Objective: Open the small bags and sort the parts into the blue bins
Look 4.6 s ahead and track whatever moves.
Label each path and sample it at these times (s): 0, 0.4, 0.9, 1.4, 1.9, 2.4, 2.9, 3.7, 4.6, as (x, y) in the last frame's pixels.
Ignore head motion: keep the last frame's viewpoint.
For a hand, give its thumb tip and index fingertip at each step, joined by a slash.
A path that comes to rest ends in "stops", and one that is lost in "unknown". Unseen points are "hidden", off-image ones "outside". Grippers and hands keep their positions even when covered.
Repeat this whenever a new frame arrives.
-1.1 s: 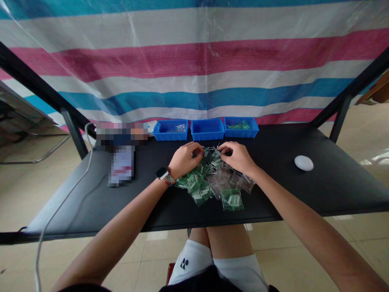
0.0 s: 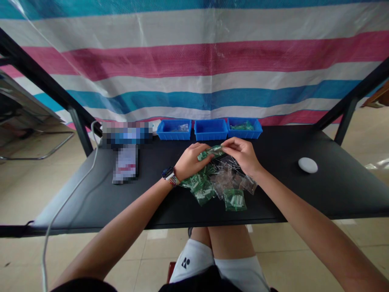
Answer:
small green parts bag: (211, 152) (210, 149) (215, 145) (215, 146) (214, 147) (214, 145) (215, 144) (214, 144) (244, 122)
left hand: (214, 156)/(212, 154) (212, 152)/(209, 152) (212, 146)/(208, 144) (212, 147)/(205, 148) (214, 150)/(206, 150) (212, 149)/(205, 150) (211, 149)/(209, 138) (213, 148)/(205, 149) (206, 144)/(207, 144)
right hand: (221, 148)/(223, 147) (218, 151)/(220, 148) (220, 147)/(222, 146) (219, 148)/(220, 150) (218, 150)/(220, 152) (228, 139)/(221, 144) (222, 146)/(223, 142) (221, 148)/(219, 149) (246, 131)/(245, 123)

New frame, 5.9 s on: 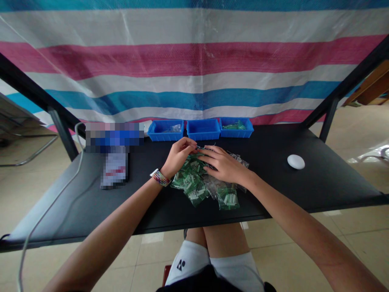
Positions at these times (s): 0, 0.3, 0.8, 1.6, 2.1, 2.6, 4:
small green parts bag: (197, 158) (198, 153) (204, 144) (205, 148) (206, 148) (205, 149) (237, 124)
left hand: (196, 146)/(196, 145) (196, 146)/(195, 143) (199, 144)/(195, 142) (205, 152)/(200, 149) (205, 148)/(198, 150) (196, 144)/(200, 153) (202, 151)/(203, 149)
right hand: (204, 168)/(194, 159) (206, 160)/(196, 147) (213, 151)/(205, 139) (210, 152)/(209, 146) (209, 151)/(211, 147) (216, 149)/(208, 153) (248, 130)/(249, 122)

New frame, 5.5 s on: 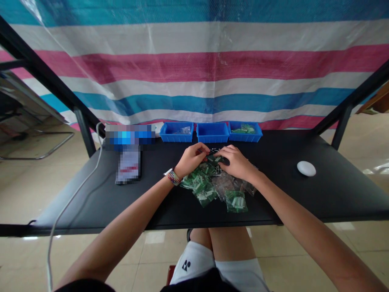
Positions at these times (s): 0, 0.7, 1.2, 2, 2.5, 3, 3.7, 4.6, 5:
small green parts bag: (213, 161) (216, 156) (218, 147) (221, 145) (222, 146) (223, 146) (222, 146) (223, 149) (225, 147)
left hand: (208, 154)/(209, 153) (209, 154)/(211, 152) (213, 150)/(210, 150) (215, 150)/(210, 148) (216, 150)/(209, 148) (213, 146)/(211, 145) (215, 149)/(211, 145) (216, 153)/(211, 148) (215, 150)/(214, 148)
right hand: (220, 162)/(213, 157) (219, 154)/(215, 154) (221, 147)/(218, 142) (224, 148)/(223, 145) (224, 149)/(224, 147) (227, 145)/(223, 147) (223, 149)/(228, 147) (224, 150)/(223, 149) (226, 144)/(224, 145)

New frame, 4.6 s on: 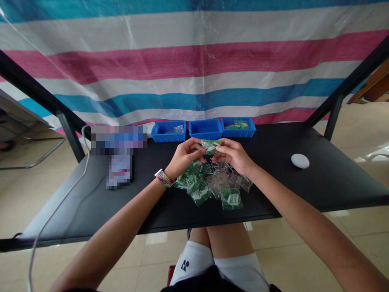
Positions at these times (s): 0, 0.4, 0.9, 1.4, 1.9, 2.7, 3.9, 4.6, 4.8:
small green parts bag: (210, 147) (213, 145) (238, 125) stops
thin metal pin: hidden hidden hidden hidden (216, 151) (208, 148) stops
left hand: (208, 151)/(203, 146) (207, 148)/(206, 146) (203, 147)/(204, 146) (202, 147)/(203, 148) (201, 147)/(202, 147) (205, 150)/(205, 147) (205, 158)/(208, 153) (209, 153)/(205, 153) (208, 150)/(203, 151)
right hand: (216, 148)/(215, 146) (218, 142)/(217, 142) (241, 126)/(239, 122) (232, 133)/(230, 129) (217, 152)/(214, 153) (211, 150)/(210, 150) (215, 142)/(217, 147) (214, 143)/(215, 148) (213, 143)/(214, 149)

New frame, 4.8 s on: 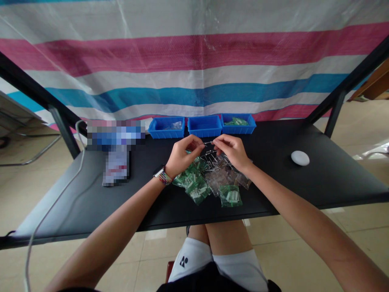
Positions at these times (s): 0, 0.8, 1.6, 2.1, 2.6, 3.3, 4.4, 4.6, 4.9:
thin metal pin: (208, 143) (206, 144) (207, 142) (208, 143) (208, 142) (207, 142) (199, 128) stops
left hand: (206, 146)/(202, 147) (205, 144)/(202, 148) (205, 147)/(202, 144) (205, 145)/(201, 146) (204, 143)/(201, 148) (204, 144)/(201, 146) (193, 141)/(193, 141) (192, 142)/(193, 141) (193, 144)/(194, 143)
right hand: (212, 140)/(213, 146) (209, 147)/(209, 146) (212, 141)/(213, 146) (212, 141)/(212, 145) (212, 144)/(213, 143) (212, 142)/(213, 143) (211, 124)/(207, 124) (209, 137)/(204, 138) (209, 144)/(206, 145)

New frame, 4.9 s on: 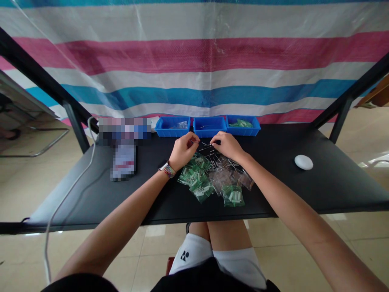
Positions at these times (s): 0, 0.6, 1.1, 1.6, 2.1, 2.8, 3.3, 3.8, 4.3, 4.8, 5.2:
thin metal pin: (207, 145) (211, 144) (211, 140) (210, 140) (209, 141) (209, 142) (209, 142) (209, 142) (211, 142) (217, 130) (216, 128)
left hand: (198, 144)/(200, 142) (208, 146)/(208, 145) (207, 143)/(204, 143) (207, 143)/(204, 145) (205, 140)/(203, 146) (205, 140)/(203, 149) (206, 144)/(203, 149) (206, 142)/(205, 150) (207, 142)/(204, 153) stops
right hand: (214, 144)/(211, 145) (214, 144)/(213, 144) (217, 138)/(217, 138) (214, 140)/(214, 140) (213, 138)/(214, 142) (211, 142)/(215, 143) (214, 138)/(215, 146) (214, 140)/(214, 141) (220, 139)/(216, 140) (225, 131)/(220, 132) (228, 131)/(222, 131)

